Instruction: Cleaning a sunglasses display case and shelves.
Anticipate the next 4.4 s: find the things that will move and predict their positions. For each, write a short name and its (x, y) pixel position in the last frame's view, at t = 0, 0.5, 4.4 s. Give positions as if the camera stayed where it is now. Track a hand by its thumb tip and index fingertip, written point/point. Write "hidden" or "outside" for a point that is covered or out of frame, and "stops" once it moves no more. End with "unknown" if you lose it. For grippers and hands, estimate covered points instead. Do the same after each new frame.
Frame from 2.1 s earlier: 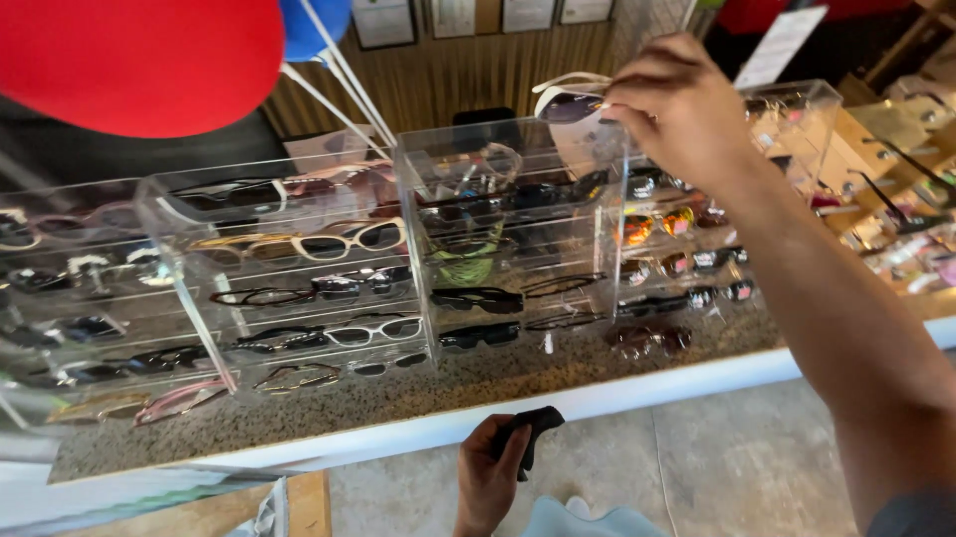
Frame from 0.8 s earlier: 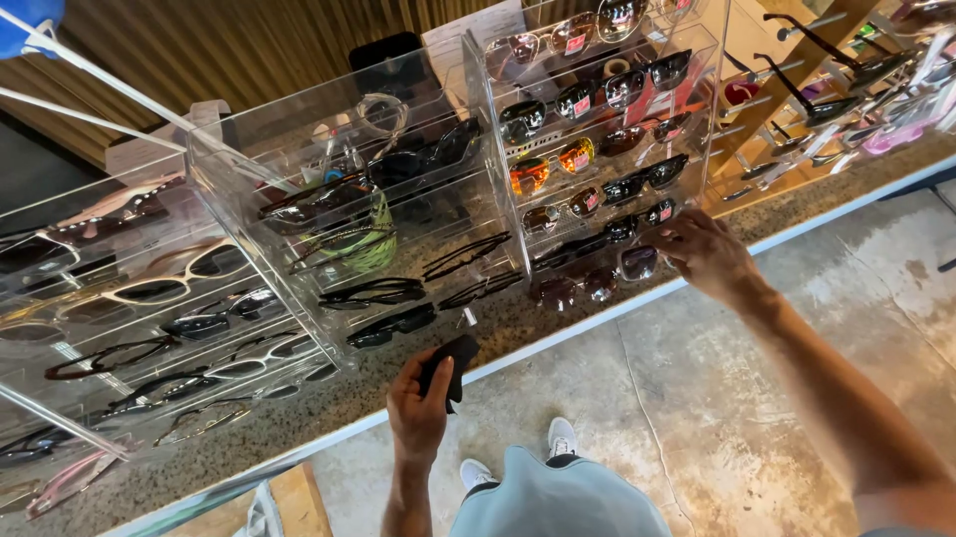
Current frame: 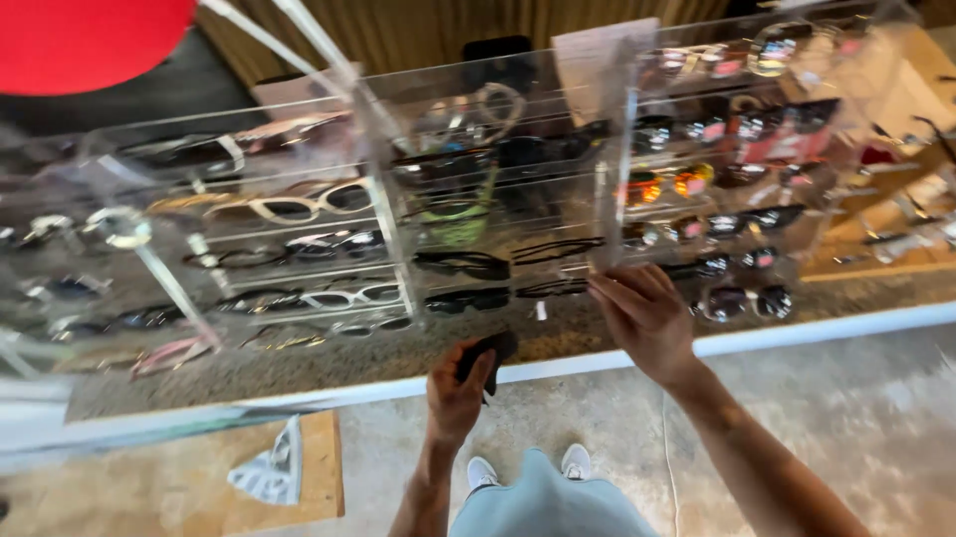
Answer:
small black cloth: (487, 355) (440, 391) (597, 393)
clear acrylic shelf tray: (496, 101) (496, 101) outside
left hand: (487, 355)/(491, 347) (442, 387)/(448, 372) outside
right hand: (592, 295)/(591, 276) (477, 267)/(479, 256) (607, 387)/(603, 381)

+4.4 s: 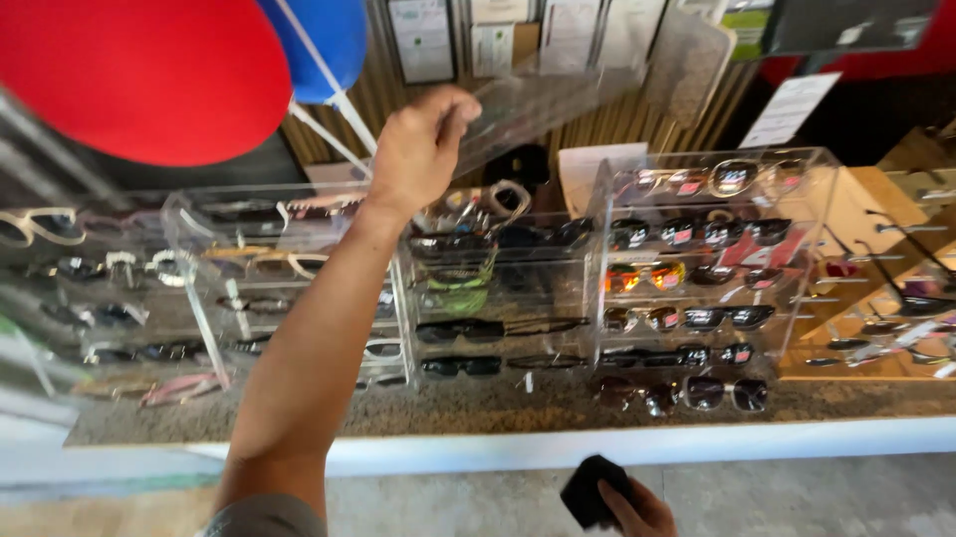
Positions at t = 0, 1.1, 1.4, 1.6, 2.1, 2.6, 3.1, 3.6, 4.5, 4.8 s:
small black cloth: (595, 489) (459, 455) hidden hidden hidden hidden hidden hidden hidden hidden
clear acrylic shelf tray: (538, 110) outside outside outside outside outside outside outside outside outside
left hand: (462, 116)/(468, 110) outside outside outside outside outside outside outside outside outside
right hand: (605, 484)/(602, 478) (448, 518)/(451, 501) outside outside outside outside outside outside outside outside

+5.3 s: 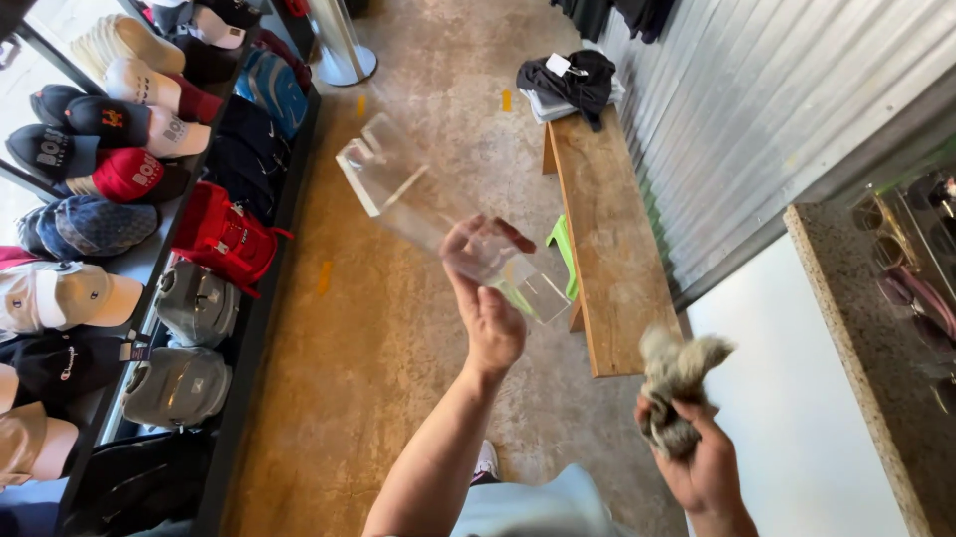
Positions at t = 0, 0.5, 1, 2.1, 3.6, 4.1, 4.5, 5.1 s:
clear acrylic shelf tray: (453, 224) (534, 261) (491, 275) (625, 273) (615, 302) (611, 309) (607, 329) (635, 272)
grey striped cleaning rag: (677, 385) (587, 310) (592, 338) (697, 286) (682, 262) (765, 298) (752, 289) (667, 265)
left hand: (486, 289)/(475, 219) (567, 334)/(536, 257) (534, 341)/(532, 265) (594, 301)/(586, 268) (627, 336)/(589, 297) (606, 325)/(582, 285) (608, 331)/(604, 302) (626, 298)/(601, 252)
right hand: (679, 401)/(659, 379) (583, 364)/(588, 354) (572, 368)/(560, 356) (683, 289)/(653, 275) (691, 301)/(688, 230) (746, 326)/(759, 289) (771, 272)/(741, 254) (632, 300)/(642, 271)

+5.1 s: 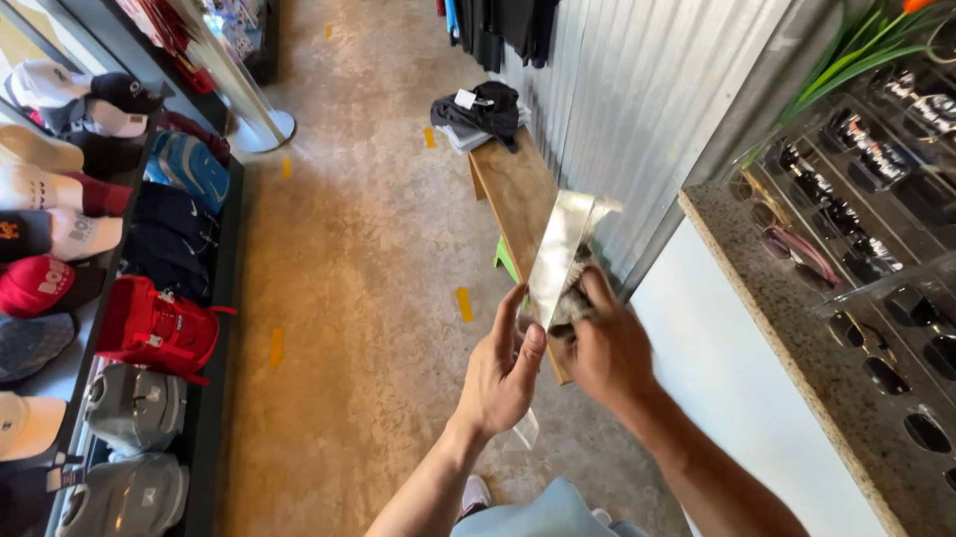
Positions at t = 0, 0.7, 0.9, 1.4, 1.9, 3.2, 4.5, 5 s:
clear acrylic shelf tray: (550, 298) (524, 233) (531, 238) (417, 224) (559, 272) (388, 253) (355, 244) (476, 276)
grey striped cleaning rag: (572, 291) (515, 375) (523, 381) (649, 316) (536, 422) (498, 384) (551, 415) (516, 395)
left hand: (542, 329)/(517, 281) (511, 272)/(492, 228) (536, 282)/(496, 227) (418, 288)/(395, 214) (549, 361)/(500, 254) (428, 338)/(381, 252) (348, 267)/(382, 225) (445, 284)/(463, 257)
right hand: (558, 323)/(561, 292) (520, 397)/(534, 385) (519, 396)/(525, 379) (639, 349)/(630, 310) (521, 408)/(526, 387) (505, 392)/(501, 343) (573, 436)/(547, 385) (547, 404)/(541, 355)

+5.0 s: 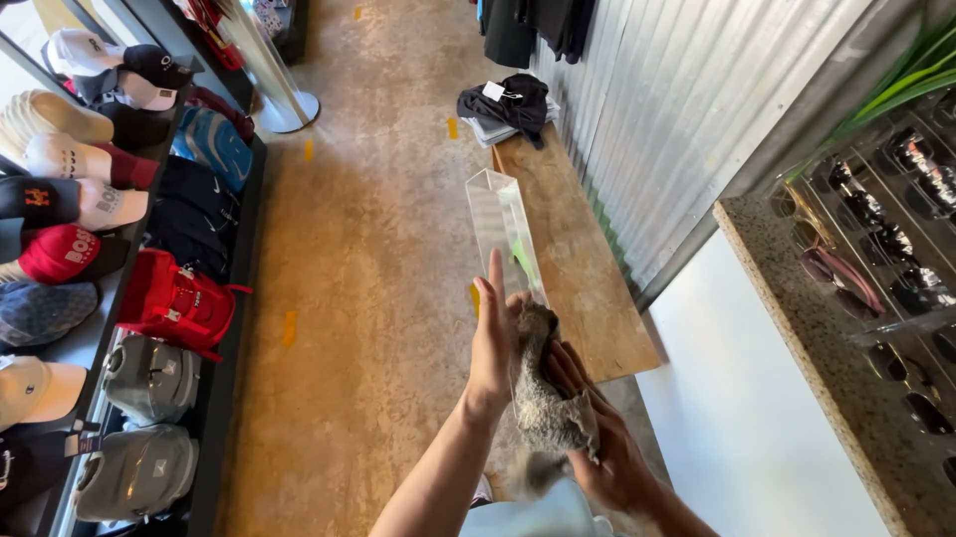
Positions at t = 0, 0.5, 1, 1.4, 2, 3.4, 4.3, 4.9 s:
clear acrylic shelf tray: (511, 276) (545, 310) (558, 327) (590, 383) (531, 313) (473, 323) (465, 324) (480, 324)
grey striped cleaning rag: (548, 400) (564, 363) (580, 372) (621, 308) (551, 402) (530, 380) (567, 396) (587, 437)
left hand: (481, 283)/(497, 256) (520, 322)/(546, 303) (540, 328)/(543, 292) (552, 338)/(595, 328) (507, 319)/(518, 286) (460, 322)/(516, 301) (465, 359)/(486, 287) (526, 373)/(522, 332)
right hand: (580, 411)/(576, 360) (569, 376)/(570, 341) (582, 381)/(574, 356) (625, 285)/(598, 265) (559, 389)/(569, 338) (523, 417)/(519, 382) (580, 366)/(563, 358) (606, 420)/(599, 405)

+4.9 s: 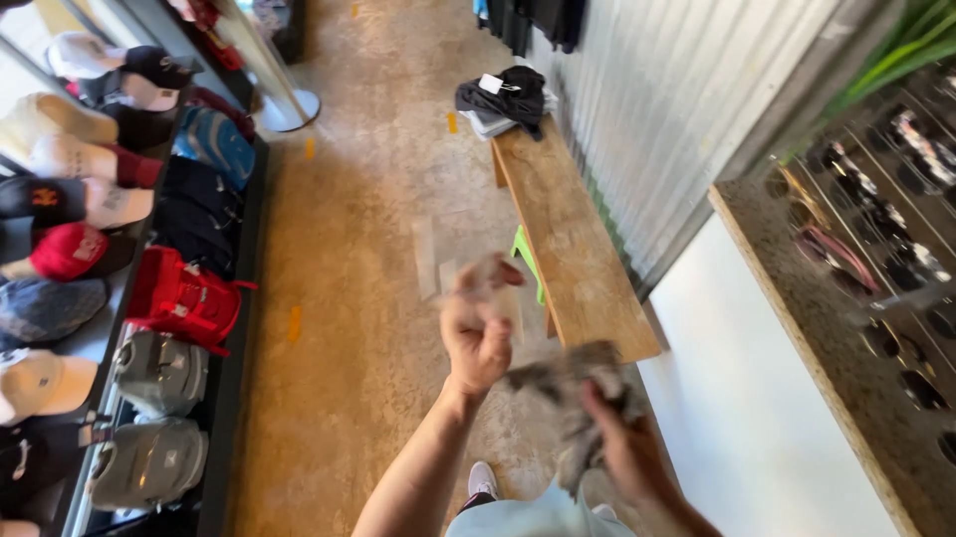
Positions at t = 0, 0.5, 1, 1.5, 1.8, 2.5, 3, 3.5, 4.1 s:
clear acrylic shelf tray: (463, 283) (577, 308) (583, 303) (575, 340) (598, 330) (578, 343) (617, 346) (539, 360) (516, 277)
grey striped cleaning rag: (580, 400) (642, 285) (630, 284) (620, 313) (651, 301) (695, 325) (736, 382) (638, 389) (589, 290)
left hand: (507, 327)/(506, 292) (564, 352)/(580, 318) (563, 347)/(582, 314) (571, 352)/(577, 314) (581, 378)/(591, 325) (637, 362)/(615, 290) (573, 335)/(505, 276) (469, 318)/(478, 326) (452, 273)/(467, 277)
right hand: (598, 381)/(592, 369) (629, 330)/(632, 308) (621, 304)/(623, 271) (629, 337)/(633, 278) (652, 311)/(649, 252) (712, 328)/(704, 314) (767, 365)/(738, 349) (653, 379)/(647, 383) (631, 313)/(619, 314)

